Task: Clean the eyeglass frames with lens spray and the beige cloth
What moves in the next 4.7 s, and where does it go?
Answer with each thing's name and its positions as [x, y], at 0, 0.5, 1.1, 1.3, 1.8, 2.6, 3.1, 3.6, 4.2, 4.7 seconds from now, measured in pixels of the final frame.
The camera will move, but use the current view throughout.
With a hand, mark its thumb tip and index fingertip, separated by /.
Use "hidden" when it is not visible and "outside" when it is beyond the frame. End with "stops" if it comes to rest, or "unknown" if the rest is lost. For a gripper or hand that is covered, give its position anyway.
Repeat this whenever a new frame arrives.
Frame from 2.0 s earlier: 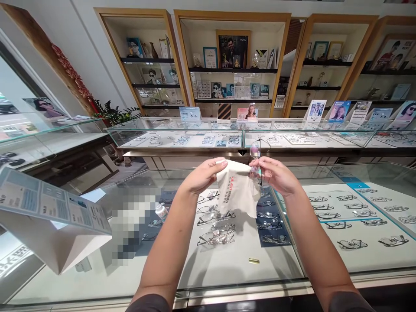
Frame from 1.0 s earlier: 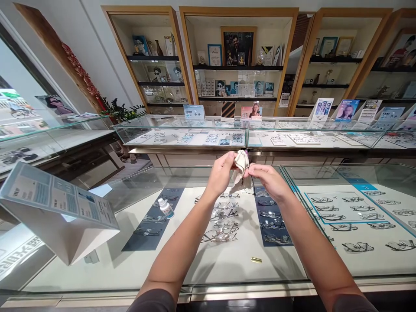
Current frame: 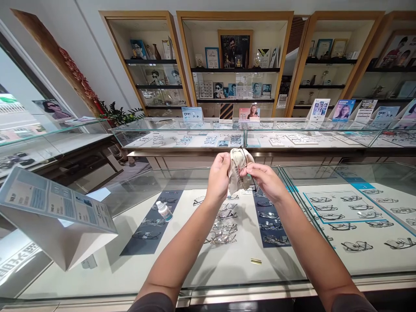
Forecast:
beige cleaning cloth: [239, 168] [239, 174] [242, 165] [241, 166] [239, 170] [236, 175] [238, 171] [233, 177] [235, 175] [241, 167]
dark-rimmed eyeglasses: [246, 166] [246, 169] [245, 169] [245, 170] [241, 173] [242, 174] [245, 174] [244, 169] [243, 170] [254, 165]
left hand: [231, 153]/[230, 158] [245, 163]/[244, 166] [241, 159]/[246, 161] [241, 161]/[244, 168] [241, 161]/[236, 166] [242, 164]/[239, 172] [248, 173]/[241, 166] [238, 163]/[239, 169] [232, 155]/[238, 167] [235, 159]/[245, 163]
right hand: [246, 170]/[243, 176] [245, 174]/[246, 183] [243, 172]/[241, 181] [244, 173]/[242, 181] [238, 180]/[234, 186] [243, 181]/[241, 189] [246, 176]/[244, 184] [246, 176]/[243, 184] [245, 174]/[243, 182] [260, 158]/[256, 163]

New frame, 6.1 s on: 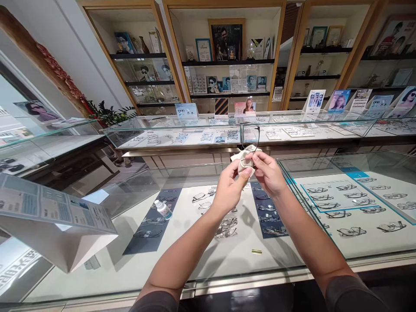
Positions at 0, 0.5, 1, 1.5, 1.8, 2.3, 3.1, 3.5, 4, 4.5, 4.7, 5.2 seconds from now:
beige cleaning cloth: [244, 161] [244, 167] [245, 171] [246, 170] [245, 175] [248, 174] [245, 175] [242, 166] [218, 160] [222, 172] [224, 174] [223, 177]
dark-rimmed eyeglasses: [250, 150] [248, 152] [248, 155] [247, 154] [247, 157] [248, 156] [249, 155] [259, 150] [267, 146] [257, 168] [250, 172] [249, 169]
left hand: [253, 168]/[254, 164] [251, 167]/[250, 169] [244, 161]/[249, 169] [254, 170]/[251, 167] [245, 162]/[245, 174] [257, 174]/[255, 168] [250, 166]/[245, 173] [230, 151]/[235, 156] [207, 146]/[198, 153] [240, 173]/[232, 142] [246, 179]/[240, 152] [247, 176]/[239, 154]
right hand: [253, 157]/[248, 160] [250, 157]/[248, 160] [247, 160]/[247, 163] [249, 158]/[248, 160] [247, 160]/[248, 163] [251, 157]/[251, 161] [249, 159]/[250, 163] [261, 151]/[261, 152] [272, 146]/[271, 151] [261, 166]/[264, 173] [258, 170]/[262, 178] [265, 165]/[261, 174]

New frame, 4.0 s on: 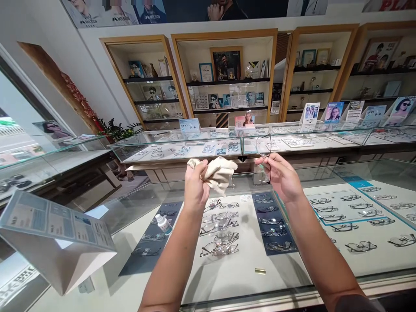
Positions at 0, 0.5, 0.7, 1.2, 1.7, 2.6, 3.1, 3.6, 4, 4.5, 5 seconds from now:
beige cleaning cloth: [218, 172] [221, 184] [223, 186] [222, 189] [210, 190] [203, 183] [212, 183] [208, 183] [208, 185] [210, 181] [210, 180]
dark-rimmed eyeglasses: [263, 159] [254, 180] [247, 183] [246, 181] [237, 167] [235, 163] [238, 161] [235, 163] [235, 164] [236, 162] [234, 160]
left hand: [208, 160]/[199, 167] [238, 184]/[230, 156] [244, 190]/[237, 165] [245, 188]/[236, 167] [229, 175]/[211, 159] [224, 173]/[205, 155] [227, 170]/[210, 157] [227, 171]/[207, 158] [228, 172]/[207, 158] [226, 169]/[209, 155] [227, 169]/[208, 155]
right hand: [267, 159]/[267, 163] [258, 177]/[261, 184] [255, 182]/[259, 189] [261, 177]/[258, 185] [257, 178]/[262, 158] [255, 170]/[262, 152] [257, 169]/[263, 151] [254, 169]/[258, 152] [254, 170]/[257, 152] [254, 169]/[261, 151] [253, 166]/[259, 148]

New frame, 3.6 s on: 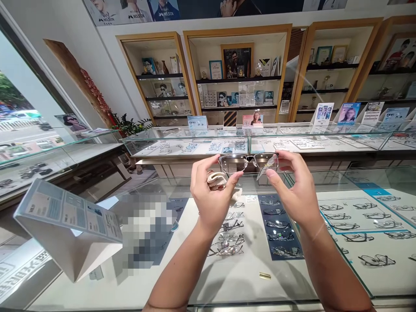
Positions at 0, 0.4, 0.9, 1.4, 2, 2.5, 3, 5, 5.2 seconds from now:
beige cleaning cloth: [220, 184] [219, 185] [221, 181] [221, 180] [220, 175] [218, 186] [225, 187] outside outside
dark-rimmed eyeglasses: [249, 164] [248, 165] [250, 162] [248, 160] [246, 160] [246, 164] [250, 166] outside [280, 283]
left hand: [240, 172]/[220, 157] [241, 173]/[220, 157] [239, 169]/[222, 153] [240, 170]/[221, 154] [237, 165]/[217, 151] [240, 174]/[214, 160] [243, 171]/[221, 159] outside/[294, 308] outside
right hand: [269, 171]/[274, 153] [269, 172]/[273, 152] [269, 170]/[278, 152] [268, 167]/[275, 149] [260, 172]/[269, 153] [276, 160]/[271, 158] [280, 159]/[277, 160] outside [288, 281]/[291, 281]

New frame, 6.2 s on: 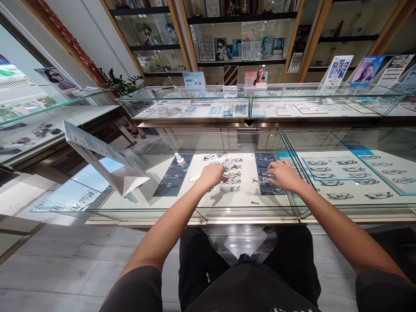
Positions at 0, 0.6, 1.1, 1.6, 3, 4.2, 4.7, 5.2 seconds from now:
beige cleaning cloth: [196, 178] [227, 113] [230, 103] [226, 99] [227, 103] [226, 109] [192, 191] [176, 165]
thin metal eyeglasses with tag: [228, 176] [242, 111] [243, 112] [244, 111] [245, 111] [244, 107] [249, 110] [252, 115]
left hand: [224, 179]/[223, 178] [242, 112]/[238, 117] [243, 114]/[241, 120] [234, 117]/[234, 122] [242, 116]/[240, 122] [242, 128]/[237, 117] [196, 182]/[195, 174] [189, 166]/[171, 161]
right hand: [268, 179]/[267, 177] [247, 123]/[248, 128] [248, 122]/[247, 126] [273, 104]/[271, 107] [251, 115]/[255, 109] [243, 123]/[241, 115] [244, 130]/[240, 123] [249, 131]/[244, 124]

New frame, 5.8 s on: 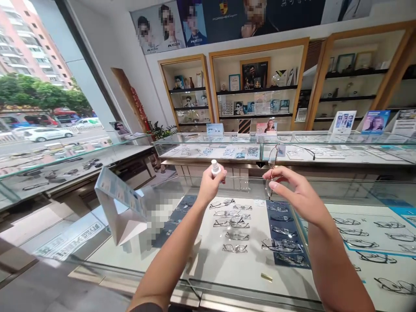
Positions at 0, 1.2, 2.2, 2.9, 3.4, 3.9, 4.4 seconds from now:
thin metal eyeglasses with tag: [274, 170] [259, 170] [244, 180] [255, 170] [257, 169] [257, 167] [255, 174]
small white spray bottle: [216, 170] [228, 171] [235, 173] [241, 178] [240, 176] [203, 164] [174, 205]
left hand: [227, 171]/[222, 175] [223, 153]/[235, 174] [237, 163]/[244, 174] [244, 168]/[248, 179] [242, 168]/[246, 179] [208, 163]/[201, 159] [180, 205]/[174, 203]
right hand: [269, 183]/[265, 178] [256, 177]/[252, 180] [243, 187]/[240, 188] [255, 174]/[250, 175] [256, 172]/[252, 172] [258, 174]/[254, 175] [252, 184]/[248, 185]

